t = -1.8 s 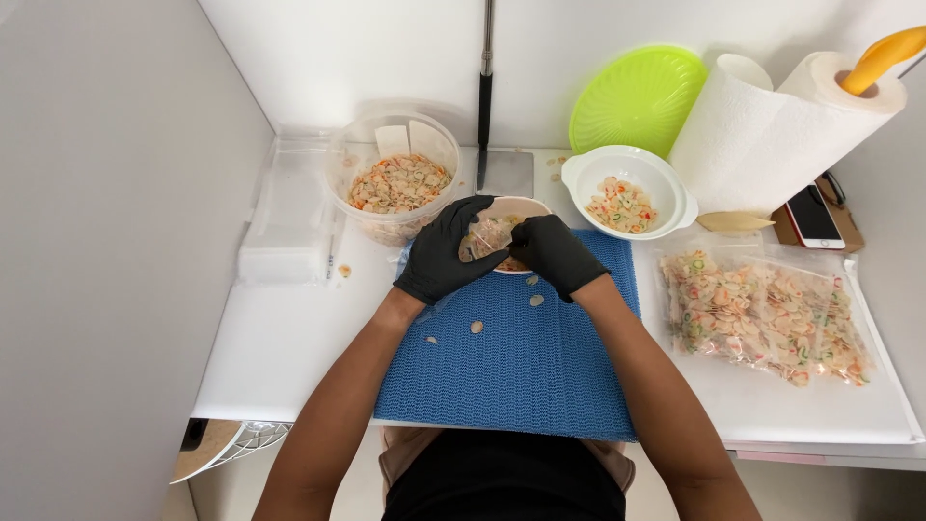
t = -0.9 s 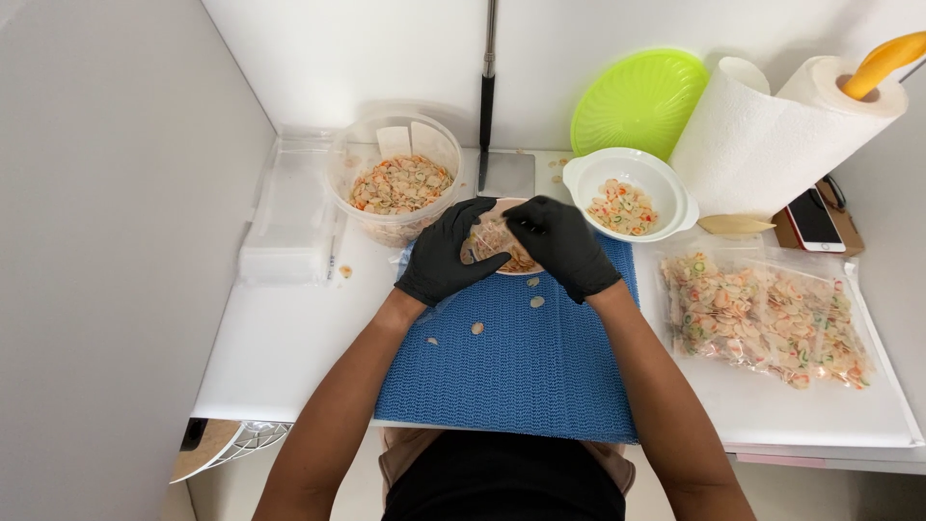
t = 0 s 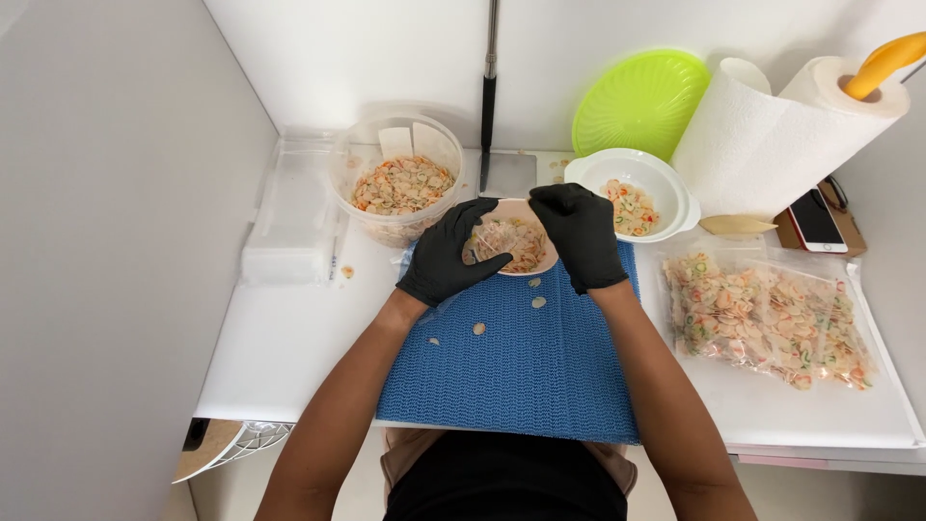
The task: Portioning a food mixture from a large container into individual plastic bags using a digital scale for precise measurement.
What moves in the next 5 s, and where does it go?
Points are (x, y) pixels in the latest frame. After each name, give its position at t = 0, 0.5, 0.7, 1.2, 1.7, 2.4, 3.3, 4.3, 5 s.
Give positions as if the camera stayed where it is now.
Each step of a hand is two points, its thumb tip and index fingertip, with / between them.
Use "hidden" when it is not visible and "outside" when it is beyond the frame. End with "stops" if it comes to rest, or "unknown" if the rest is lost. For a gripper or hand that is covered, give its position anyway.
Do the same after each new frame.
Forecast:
right hand: (528, 202)/(531, 194) (515, 251)/(518, 236) (511, 253)/(513, 244) (526, 235)/(524, 219) (506, 214)/(509, 206) (513, 240)/(515, 233) (505, 224)/(506, 212) (495, 259)/(504, 248) (518, 233)/(521, 224)

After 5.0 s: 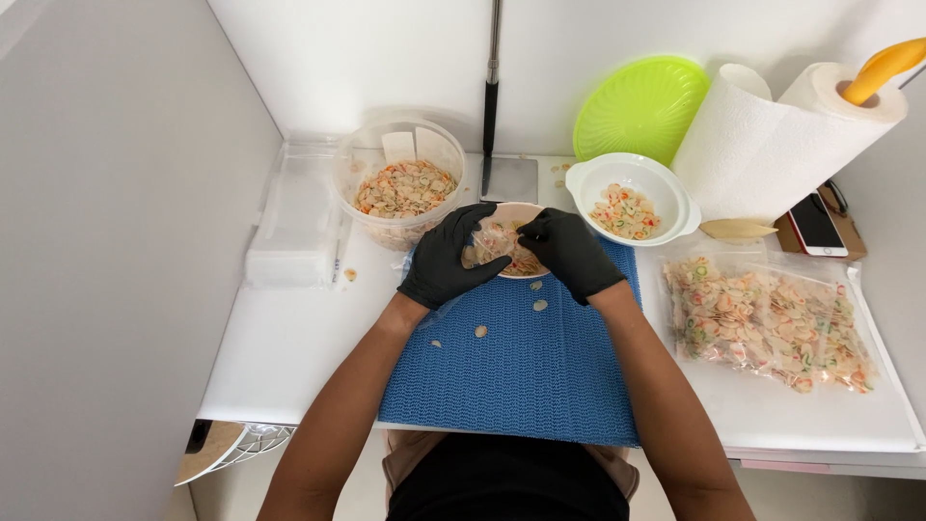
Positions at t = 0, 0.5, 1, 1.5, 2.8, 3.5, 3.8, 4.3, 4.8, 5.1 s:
left hand: (514, 260)/(493, 202) (514, 259)/(493, 200) (488, 255)/(475, 207) (513, 258)/(492, 201) stops
right hand: (519, 238)/(522, 229) (506, 219)/(508, 212) (500, 258)/(505, 248) (511, 243)/(511, 224) (508, 231)/(512, 221) (502, 250)/(508, 239) (514, 240)/(518, 233) (505, 226)/(508, 218) (510, 248)/(512, 234) (518, 242)/(519, 236)

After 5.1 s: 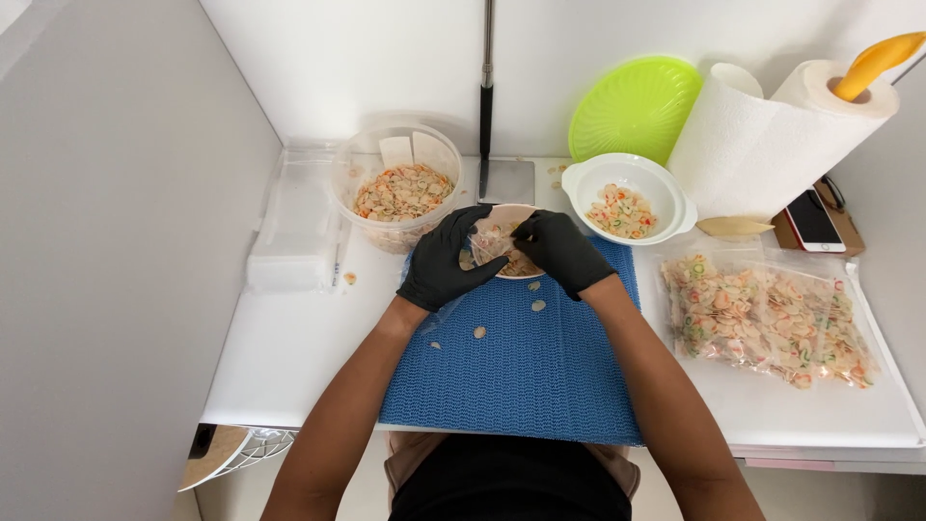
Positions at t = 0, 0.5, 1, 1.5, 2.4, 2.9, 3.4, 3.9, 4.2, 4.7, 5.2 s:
small clear plastic bag: (482, 247) (484, 248) (481, 247) (481, 246) (480, 250) (483, 245) (478, 244) (482, 244) (481, 244) (480, 242) (460, 250)
left hand: (507, 257)/(488, 206) (508, 259)/(490, 207) (507, 257)/(489, 205) (509, 259)/(486, 204) (508, 258)/(488, 205) (509, 256)/(489, 203) (502, 250)/(485, 203) (509, 255)/(485, 205) (512, 267)/(487, 203) (507, 258)/(487, 203) (487, 251)/(470, 199)
right hand: (516, 243)/(516, 237) (516, 243)/(522, 234) (503, 222)/(509, 219) (510, 248)/(512, 237) (522, 224)/(522, 214) (514, 231)/(516, 223) (511, 248)/(513, 235) (513, 207)/(522, 201) (514, 215)/(518, 207) (515, 223)/(518, 214) (521, 211)/(525, 202)

